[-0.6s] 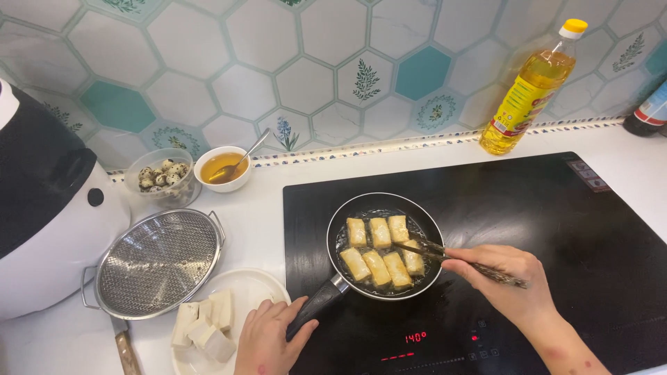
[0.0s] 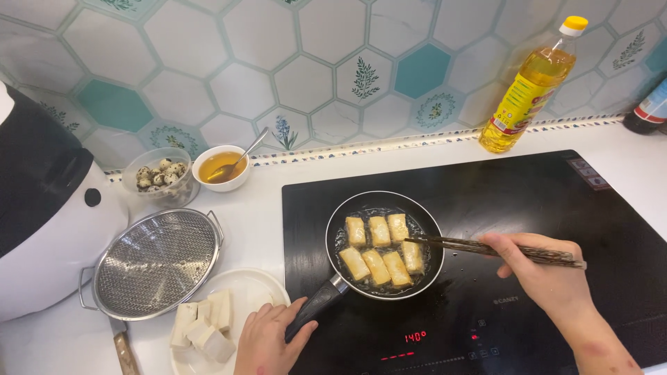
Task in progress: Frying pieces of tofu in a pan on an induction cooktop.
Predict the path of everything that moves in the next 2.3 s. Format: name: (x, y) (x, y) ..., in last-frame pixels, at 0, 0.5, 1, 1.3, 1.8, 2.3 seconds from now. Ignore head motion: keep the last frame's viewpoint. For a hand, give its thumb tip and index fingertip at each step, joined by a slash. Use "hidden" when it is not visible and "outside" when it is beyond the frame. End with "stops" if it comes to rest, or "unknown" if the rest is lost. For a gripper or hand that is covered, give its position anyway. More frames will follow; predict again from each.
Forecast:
pair of dark wooden chopsticks: (494, 250) (493, 255) (494, 254) (438, 270) (431, 252) (417, 250)
right hand: (492, 240)/(487, 238) (492, 238)/(483, 243) (496, 242)/(485, 241) (447, 258)/(433, 261) (430, 255)/(424, 245) (406, 268)/(400, 255)

